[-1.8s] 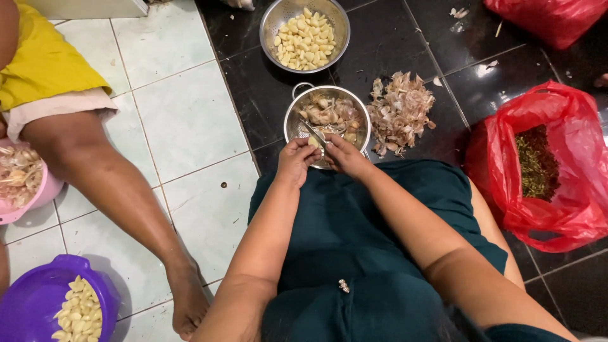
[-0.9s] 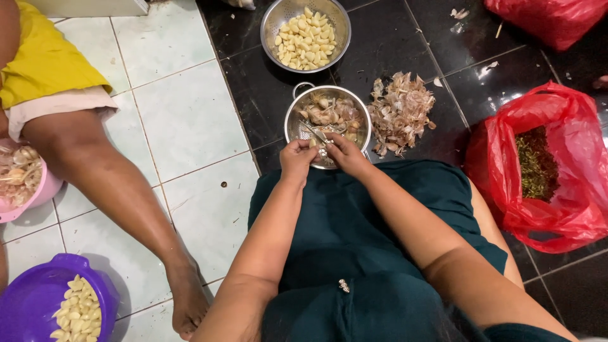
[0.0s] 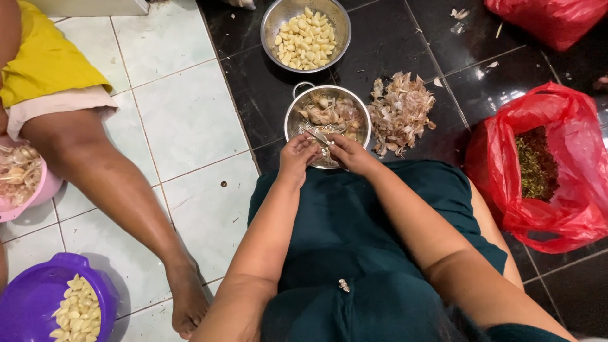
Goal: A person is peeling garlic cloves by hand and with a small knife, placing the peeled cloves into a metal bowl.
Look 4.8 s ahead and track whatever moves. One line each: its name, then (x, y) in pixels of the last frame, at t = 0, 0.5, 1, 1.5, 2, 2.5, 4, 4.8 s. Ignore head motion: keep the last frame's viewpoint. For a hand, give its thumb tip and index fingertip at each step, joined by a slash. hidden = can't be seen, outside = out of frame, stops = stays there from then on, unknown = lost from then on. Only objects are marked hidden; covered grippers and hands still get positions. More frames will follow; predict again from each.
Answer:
small knife with teal handle: (321, 139) (330, 132) (339, 145) (349, 144) (355, 153) (367, 143) (361, 140) (377, 110)
two-handled metal colander: (328, 126) (328, 126) (328, 126) (329, 130) (336, 136) (332, 143) stops
garlic clove: (312, 141) (311, 144) (298, 144) (304, 145) (306, 146) (275, 46) hidden hidden
left hand: (317, 146)/(310, 135) (309, 148)/(307, 129) (292, 141)/(298, 131) (298, 143)/(302, 131) (301, 146)/(302, 133) (280, 50)/(276, 47) (318, 132)/(328, 135) (311, 131)/(323, 127)
right hand: (332, 145)/(322, 140) (339, 139)/(330, 132) (340, 153)/(344, 149) (350, 154)/(357, 151) (361, 162)/(369, 161) (367, 152)/(368, 138) (359, 150)/(360, 137) (367, 128)/(367, 126)

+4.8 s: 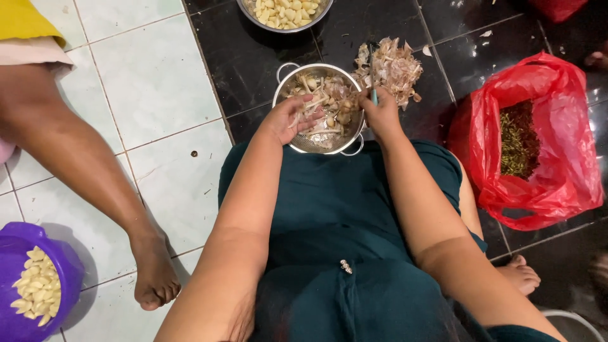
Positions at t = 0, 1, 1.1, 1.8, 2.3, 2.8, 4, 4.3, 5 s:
small knife with teal handle: (372, 81) (434, 61) (431, 63) (421, 65) (416, 63) (431, 64) (443, 62) (437, 62) (391, 73)
handful of garlic skins and stalk: (312, 106) (403, 52) (403, 49) (399, 56) (399, 56) (399, 56) (399, 56) (399, 56) hidden
dry garlic stalk with skins: hidden hidden hidden hidden (307, 101) (384, 36) hidden hidden hidden
left hand: (299, 100)/(312, 97) (399, 53)/(403, 46) (398, 54)/(398, 53) (311, 121)/(312, 118) (307, 116)/(316, 109) (379, 65)/(390, 59) (325, 112)/(320, 113) (300, 129)/(305, 118) (318, 115)/(320, 111)
right hand: (360, 100)/(360, 98) (418, 81)/(415, 72) (416, 81)/(417, 72) (406, 84)/(407, 77) (404, 82)/(403, 76) (416, 83)/(413, 75) (424, 81)/(423, 71) (419, 80)/(417, 72) (377, 92)/(379, 83)

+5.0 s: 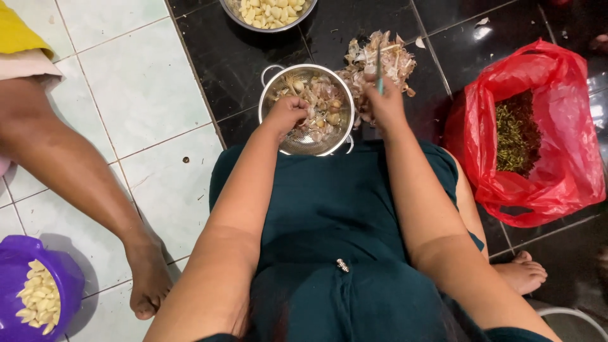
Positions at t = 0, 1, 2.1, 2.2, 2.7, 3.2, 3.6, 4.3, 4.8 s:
small knife with teal handle: (379, 68) (336, 88) (317, 101) stops
right hand: (366, 88)/(367, 78) (327, 107)/(330, 87) (328, 106)/(316, 100) (330, 105)/(317, 98) (326, 107)/(314, 102) (327, 106)/(316, 102) (325, 107)/(314, 102) (328, 104)/(318, 99) (328, 107)/(317, 104)

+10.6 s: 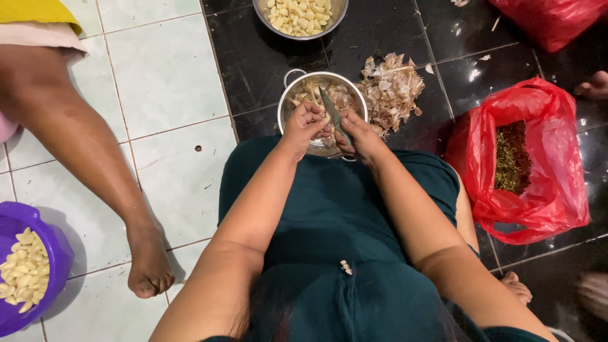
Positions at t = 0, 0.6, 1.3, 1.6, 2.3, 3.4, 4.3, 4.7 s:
small knife with teal handle: (333, 112) (333, 112) (413, 91) (406, 84) (409, 97) (339, 117) (335, 116) (333, 111)
garlic clove: (326, 117) (325, 120) (309, 56) (327, 12) hidden hidden hidden hidden
left hand: (324, 122)/(318, 110) (323, 124)/(321, 116) (309, 59)/(302, 52) (330, 25)/(328, 25) (326, 128)/(325, 127) (322, 113)/(319, 114) (324, 117)/(320, 117) (325, 117)/(321, 116)
right hand: (344, 118)/(337, 117) (346, 117)/(340, 117) (419, 95)/(414, 90) (405, 100)/(405, 94) (392, 108)/(412, 99) (340, 123)/(330, 109) (337, 123)/(329, 113) (335, 121)/(329, 112)

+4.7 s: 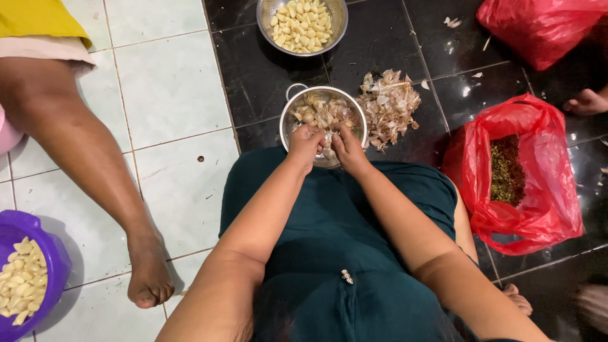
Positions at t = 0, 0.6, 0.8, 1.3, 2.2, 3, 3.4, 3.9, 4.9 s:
small knife with teal handle: (332, 127) (329, 119) (328, 118) (327, 119) (332, 118) (341, 113) (325, 123) stops
garlic clove: (326, 139) (328, 137) (328, 136) (326, 137) (324, 136) (328, 137) (322, 129) (320, 129) (315, 129)
left hand: (324, 132)/(320, 131) (323, 134)/(321, 134) (323, 135)/(322, 135) (322, 134)/(322, 133) (323, 128)/(326, 128) (330, 142)/(331, 128) (322, 135)/(319, 122) (322, 136)/(316, 123) (318, 136)/(306, 115)
right hand: (334, 136)/(328, 127) (337, 131)/(330, 130) (336, 131)/(329, 130) (335, 131)/(329, 130) (342, 127)/(340, 130) (350, 124)/(346, 124) (338, 133)/(331, 127) stops

